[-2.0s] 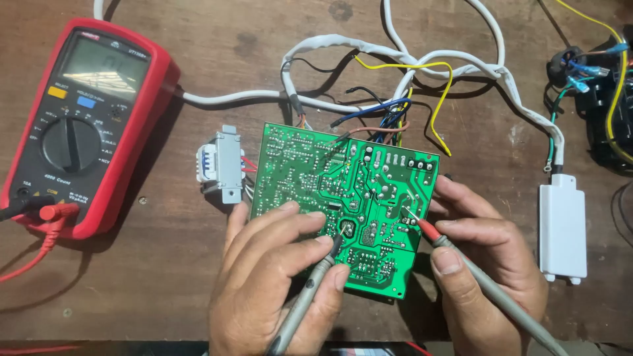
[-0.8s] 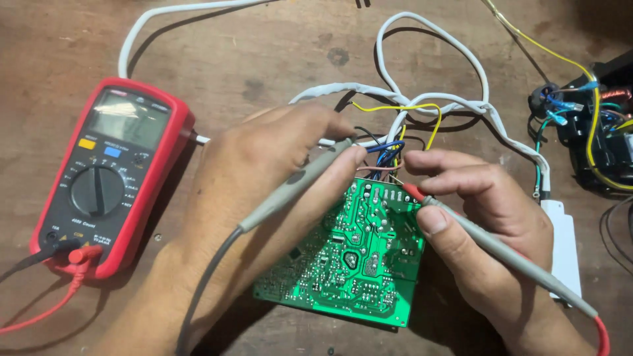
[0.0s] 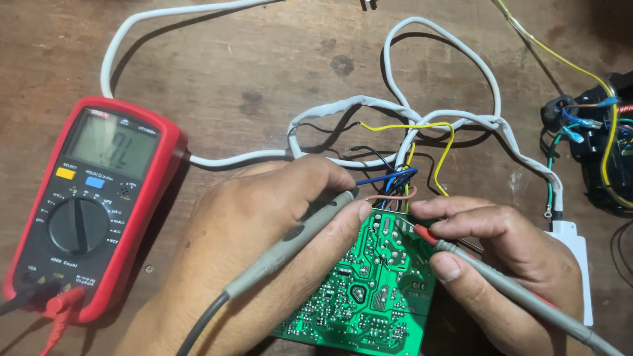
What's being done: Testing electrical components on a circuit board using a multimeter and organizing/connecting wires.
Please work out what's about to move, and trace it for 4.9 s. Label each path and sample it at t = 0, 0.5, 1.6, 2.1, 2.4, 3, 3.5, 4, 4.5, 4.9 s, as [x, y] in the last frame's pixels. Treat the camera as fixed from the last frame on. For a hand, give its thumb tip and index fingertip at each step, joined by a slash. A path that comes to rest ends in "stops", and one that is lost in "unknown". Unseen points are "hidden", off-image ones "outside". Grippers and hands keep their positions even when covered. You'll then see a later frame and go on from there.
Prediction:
grey multimeter probe with black lead: [292, 240] [285, 231] [280, 222] [266, 211] [266, 210] [270, 208] [261, 206] [262, 208] [261, 210] [266, 207]
grey multimeter probe with red tip and lead: [509, 286] [508, 281] [519, 272] [511, 287] [505, 282] [497, 286] [493, 293] [491, 297] stops
left hand: [364, 212]/[353, 197] [354, 192]/[340, 179] [352, 184]/[333, 186] [335, 166]/[321, 162] [334, 162]/[319, 164] [334, 160]/[314, 159] [328, 154]/[306, 164] stops
right hand: [439, 259]/[436, 235] [445, 257]/[441, 235] [454, 269]/[441, 248] [437, 288]/[426, 273] [435, 277]/[424, 259] [428, 278]/[420, 256] [425, 285]/[417, 265] [424, 290]/[414, 268] stops

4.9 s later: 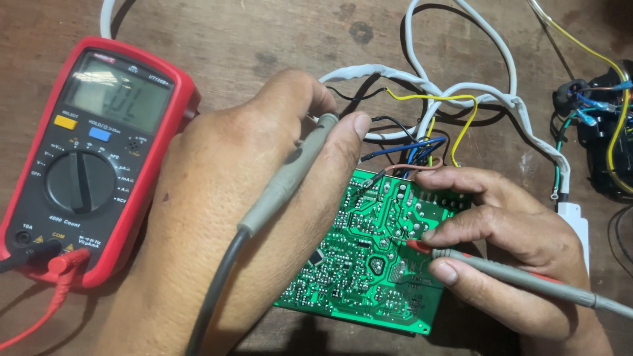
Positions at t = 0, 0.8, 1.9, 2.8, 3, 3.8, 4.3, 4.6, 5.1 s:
grey multimeter probe with black lead: [289, 174] [287, 175] [285, 176] [289, 176] [290, 174] [297, 173] [317, 167] outside [332, 318]
left hand: [359, 120]/[334, 126] [359, 117]/[335, 120] [360, 117]/[335, 119] [362, 117]/[336, 120] [362, 115]/[336, 121] [367, 119]/[336, 117] [386, 122]/[342, 116] [394, 327]/[381, 289] [357, 295]/[353, 265]
right hand: [438, 268]/[430, 248] [439, 265]/[430, 243] [439, 262]/[429, 243] [442, 262]/[432, 242] [441, 262]/[432, 241] [443, 260]/[433, 241] [422, 260]/[412, 237] [410, 248]/[398, 229] [404, 253]/[397, 230]

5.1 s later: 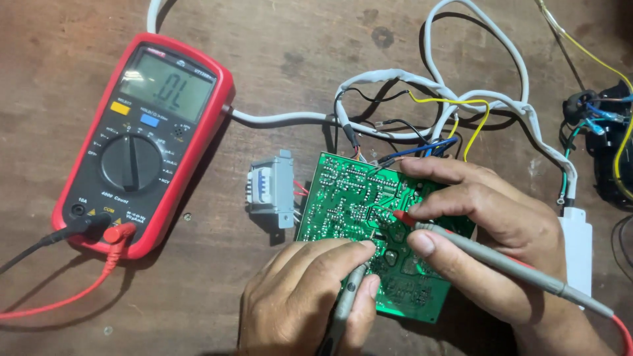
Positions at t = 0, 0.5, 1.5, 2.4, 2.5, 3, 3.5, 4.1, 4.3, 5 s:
grey multimeter probe with black lead: [348, 295] [349, 289] [346, 290] [346, 292] [347, 293] [361, 265] [365, 257] [341, 286] stops
grey multimeter probe with red tip and lead: [504, 263] [497, 263] [495, 271] [494, 270] [492, 271] [438, 234] [408, 219] [492, 270] stops
green circuit board with attached wires: [382, 234] [379, 239] [377, 240] [379, 242] [379, 242] [377, 221] [378, 216] [379, 244] stops
left hand: [371, 275]/[369, 247] [368, 270]/[364, 252] [368, 264]/[364, 246] [370, 263]/[361, 244] [370, 261]/[361, 244] [375, 253]/[370, 237] [377, 248]/[370, 237] [366, 264]/[363, 238] stops
right hand: [415, 240]/[410, 219] [419, 241]/[416, 224] [415, 249]/[413, 230] [412, 247]/[411, 230] [411, 244]/[411, 231] [413, 228]/[416, 214] [410, 226]/[415, 211] [408, 247]/[410, 233] [405, 248]/[408, 234] [402, 247]/[406, 234]

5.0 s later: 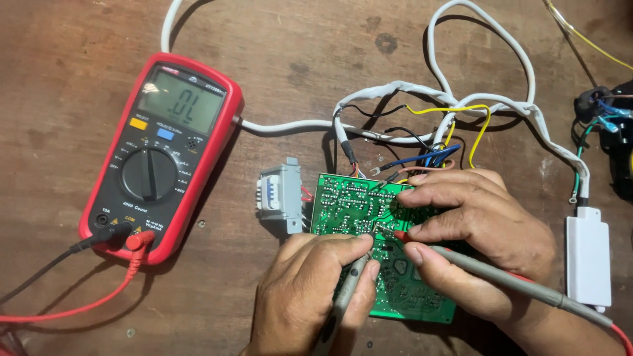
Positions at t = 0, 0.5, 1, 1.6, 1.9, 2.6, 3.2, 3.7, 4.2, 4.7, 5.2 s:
grey multimeter probe with black lead: [346, 289] [361, 270] [358, 272] [347, 293] [343, 296] [344, 297] [353, 279] [352, 286] [351, 288] [342, 297] [343, 299]
grey multimeter probe with red tip and lead: [500, 276] [446, 245] [446, 245] [500, 273] [494, 274] [491, 273] [447, 249] [451, 253] [454, 253] [478, 275] [483, 276]
green circuit board with attached wires: [385, 247] [385, 228] [384, 227] [386, 250] [385, 250] [385, 250] [379, 235] [379, 237] [379, 237] [391, 254] [389, 252]
left hand: [371, 267]/[367, 244] [376, 261]/[375, 238] [376, 261]/[372, 239] [371, 270]/[365, 247] [365, 273]/[360, 251] [367, 269]/[360, 249] [368, 264]/[366, 245] [368, 264]/[364, 245] [368, 263]/[364, 245] [364, 272]/[358, 250] [363, 277]/[361, 253]

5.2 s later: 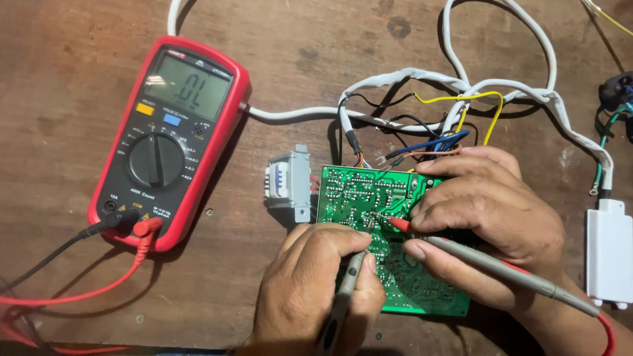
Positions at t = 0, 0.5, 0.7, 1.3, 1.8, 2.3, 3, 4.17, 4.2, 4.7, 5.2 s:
grey multimeter probe with red tip and lead: [492, 265] [492, 264] [492, 265] [499, 265] [498, 264] [472, 253] [462, 248] [494, 268] stops
green circuit board with attached wires: [394, 240] [394, 240] [393, 240] [395, 241] [395, 239] [386, 238] [381, 231] [393, 238] stops
left hand: [366, 265]/[365, 241] [368, 265]/[365, 242] [368, 264]/[365, 241] [372, 265]/[369, 241] [371, 260]/[369, 241] [373, 251]/[370, 238] [370, 251]/[367, 239] [361, 260]/[358, 244] [361, 261]/[358, 244] [363, 260]/[359, 246] [366, 261]/[361, 245]
right hand: [406, 243]/[415, 228] [407, 244]/[416, 225] [407, 246]/[416, 227] [413, 245]/[430, 228] [411, 242]/[423, 225] [417, 247]/[423, 221] [416, 246]/[422, 223] [413, 251]/[421, 231] [413, 252]/[421, 231] [411, 254]/[419, 230] [410, 252]/[415, 229]

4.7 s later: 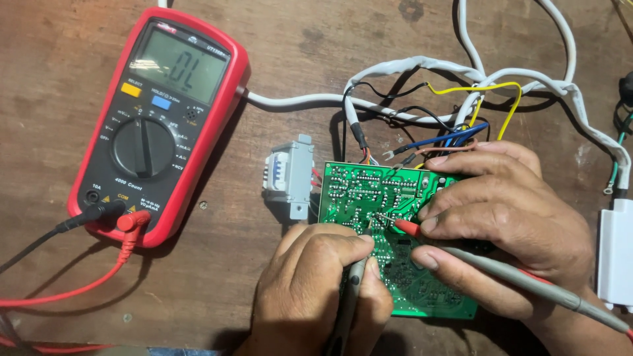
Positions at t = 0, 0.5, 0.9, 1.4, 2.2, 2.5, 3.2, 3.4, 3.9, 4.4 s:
grey multimeter probe with black lead: [349, 295] [351, 297] [357, 291] [352, 292] [348, 294] [348, 294] [344, 296] [337, 298] [284, 321] [270, 245]
grey multimeter probe with red tip and lead: [506, 274] [505, 275] [478, 261] [487, 266] [512, 275] [521, 280] [550, 264] [584, 264] outside [528, 223]
green circuit board with attached wires: [399, 240] [400, 241] [391, 240] [397, 246] [402, 243] [401, 242] [405, 241] [409, 244] [403, 253] [396, 245]
left hand: [367, 263]/[363, 247] [370, 264]/[365, 247] [369, 264]/[367, 245] [361, 252]/[364, 244] [366, 265]/[363, 246] [366, 260]/[364, 246] [369, 268]/[366, 243] [370, 266]/[357, 238] [316, 249]/[323, 208] [317, 220]/[306, 172]
right hand: [418, 256]/[428, 231] [416, 254]/[423, 230] [417, 250]/[426, 229] [413, 253]/[419, 232] [414, 253]/[420, 236] [424, 260]/[432, 249] [472, 250]/[462, 232] [530, 245]/[497, 213] [585, 172]/[537, 158] [521, 218]/[506, 172]

